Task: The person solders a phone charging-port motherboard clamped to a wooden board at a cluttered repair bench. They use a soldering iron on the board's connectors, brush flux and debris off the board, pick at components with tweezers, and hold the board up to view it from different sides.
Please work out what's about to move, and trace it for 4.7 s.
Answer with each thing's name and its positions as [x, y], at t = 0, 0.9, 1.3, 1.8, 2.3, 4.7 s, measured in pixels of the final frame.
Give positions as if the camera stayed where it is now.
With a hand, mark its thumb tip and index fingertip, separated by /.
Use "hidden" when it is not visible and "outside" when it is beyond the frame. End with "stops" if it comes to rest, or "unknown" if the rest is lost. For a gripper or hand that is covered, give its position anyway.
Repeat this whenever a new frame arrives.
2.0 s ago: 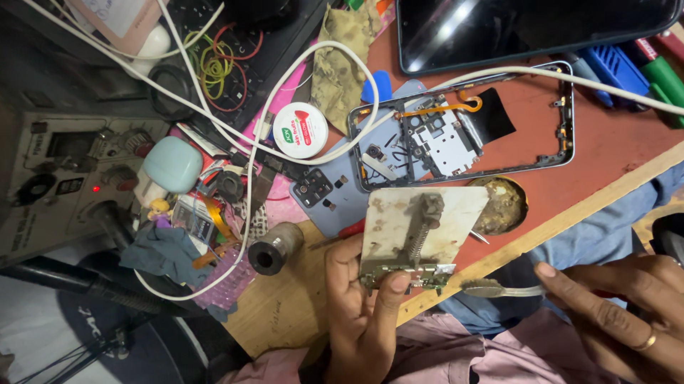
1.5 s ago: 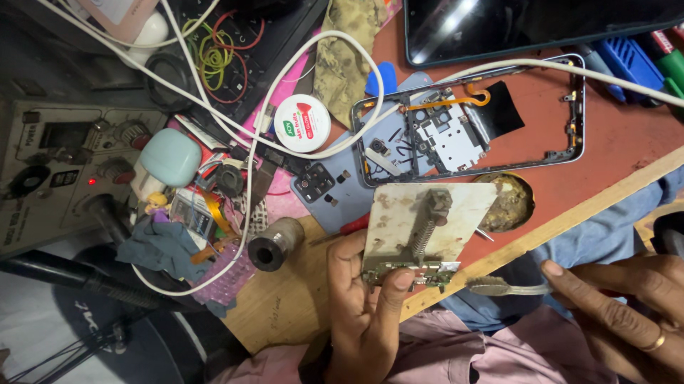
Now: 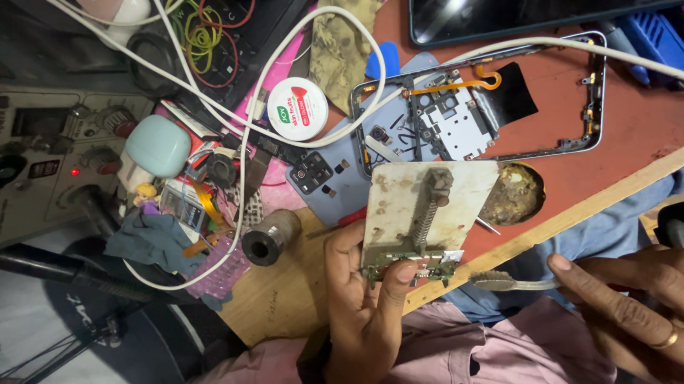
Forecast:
white spring-clamp holder with green phone circuit board: [425, 219] [427, 215] [426, 215] [428, 215] [425, 215] [386, 270]
left hand: [405, 265]/[379, 224] [406, 262]/[382, 220] [405, 263]/[378, 220] [405, 263]/[380, 221] [406, 263]/[379, 221] [367, 281]/[339, 237]

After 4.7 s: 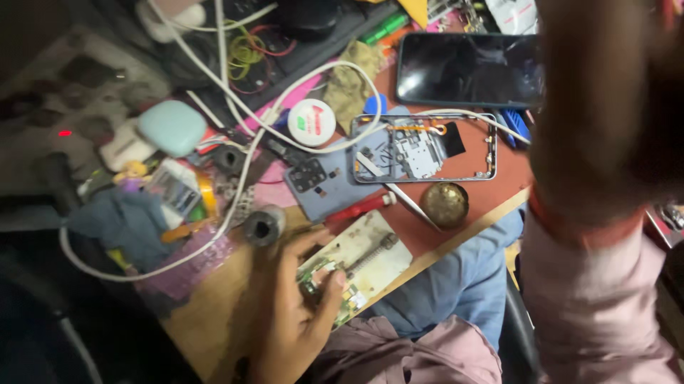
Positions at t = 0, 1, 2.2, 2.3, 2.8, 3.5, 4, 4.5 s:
white spring-clamp holder with green phone circuit board: [357, 265] [339, 282] stops
left hand: [339, 276]/[320, 236] [314, 294]/[293, 253] [319, 291]/[290, 252] [319, 291]/[290, 252] [322, 288]/[291, 250] [320, 287]/[287, 256] stops
right hand: [542, 17]/[596, 20] [466, 206]/[489, 215] [466, 199]/[489, 206] [470, 202]/[489, 205] [471, 199]/[493, 205] [470, 211]/[488, 207] [463, 204]/[488, 210] [467, 213]/[489, 212]

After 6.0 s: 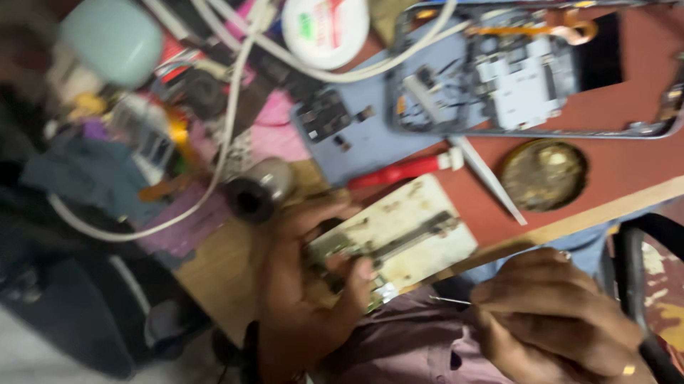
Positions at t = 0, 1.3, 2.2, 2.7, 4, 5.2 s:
thin metal pick: [455, 301] [413, 287] stops
right hand: [467, 313]/[510, 316] [426, 294]/[459, 305] [425, 299]/[449, 301] [424, 301]/[452, 302] [423, 299]/[454, 308] [427, 303]/[460, 309]

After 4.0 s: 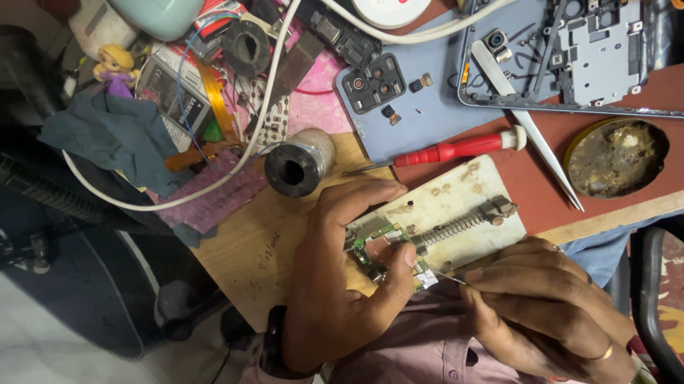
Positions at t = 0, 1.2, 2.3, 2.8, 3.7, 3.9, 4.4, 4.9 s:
white spring-clamp holder with green phone circuit board: [439, 223] [439, 223] [336, 269] [329, 274] stops
black hot air gun with hose: hidden hidden hidden hidden hidden hidden outside [70, 256]
left hand: [410, 248]/[381, 195] [408, 249]/[379, 196] [336, 238]/[313, 188] [323, 234]/[319, 197] [108, 229]/[100, 234] [60, 179]/outside outside [115, 266]/[62, 281]
right hand: [460, 289]/[499, 298] [462, 293]/[503, 300] [454, 295]/[451, 283] [449, 309]/[448, 302] [617, 289]/[607, 280] [636, 293]/[630, 281] [625, 262]/[630, 238] [566, 272]/[578, 234]

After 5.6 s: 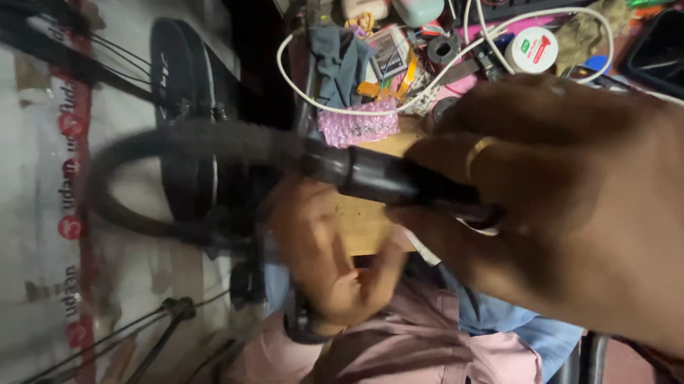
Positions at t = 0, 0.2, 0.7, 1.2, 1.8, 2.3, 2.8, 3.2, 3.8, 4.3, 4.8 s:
thin metal pick: hidden hidden hidden [448, 268] [425, 257] [424, 251] [424, 245] [421, 242] [418, 238] [418, 231] [417, 230]
black hot air gun with hose: [390, 179] [344, 176] [330, 152] [335, 189] [328, 197] [319, 194] [318, 197] [313, 195] [311, 202] [318, 201] [325, 194]
left hand: [382, 245]/[333, 200] [398, 219]/[342, 142] [391, 178]/[359, 78] [386, 206]/[400, 172] [377, 205]/[382, 211] [381, 207]/[386, 207] [378, 209]/[379, 204] [377, 213]/[372, 207] [376, 214]/[363, 210] [357, 218]/[354, 208] [372, 212]/[364, 201]
right hand: [411, 214]/[401, 153] [394, 217]/[388, 157] [502, 286]/[512, 269] [459, 275]/[467, 258] [441, 276]/[449, 252] [435, 274]/[456, 267] [429, 267]/[453, 261] [425, 267]/[452, 261] [429, 265]/[460, 254] [421, 255]/[459, 238] [424, 256]/[460, 237]

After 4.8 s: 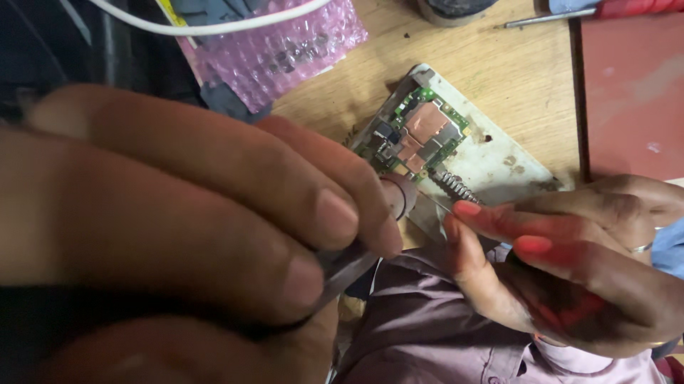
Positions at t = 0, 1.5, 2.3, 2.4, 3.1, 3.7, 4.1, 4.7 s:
thin metal pick: [439, 203] [457, 201] [457, 201] [455, 200] [449, 202] [444, 201] stops
black hot air gun with hose: [150, 311] [89, 342] [61, 353] [62, 352] [48, 364] hidden hidden [70, 368]
left hand: [306, 273]/[271, 271] [365, 254]/[327, 229] [361, 257]/[316, 217] [361, 254]/[317, 214] [326, 276]/[291, 217] [249, 296]/[237, 222] unknown
right hand: [459, 239]/[523, 220] [475, 223]/[538, 207] [474, 223]/[545, 209] [475, 231]/[541, 211] [469, 223]/[540, 200] [463, 222]/[541, 214] [463, 215]/[519, 210] [456, 213]/[547, 214]

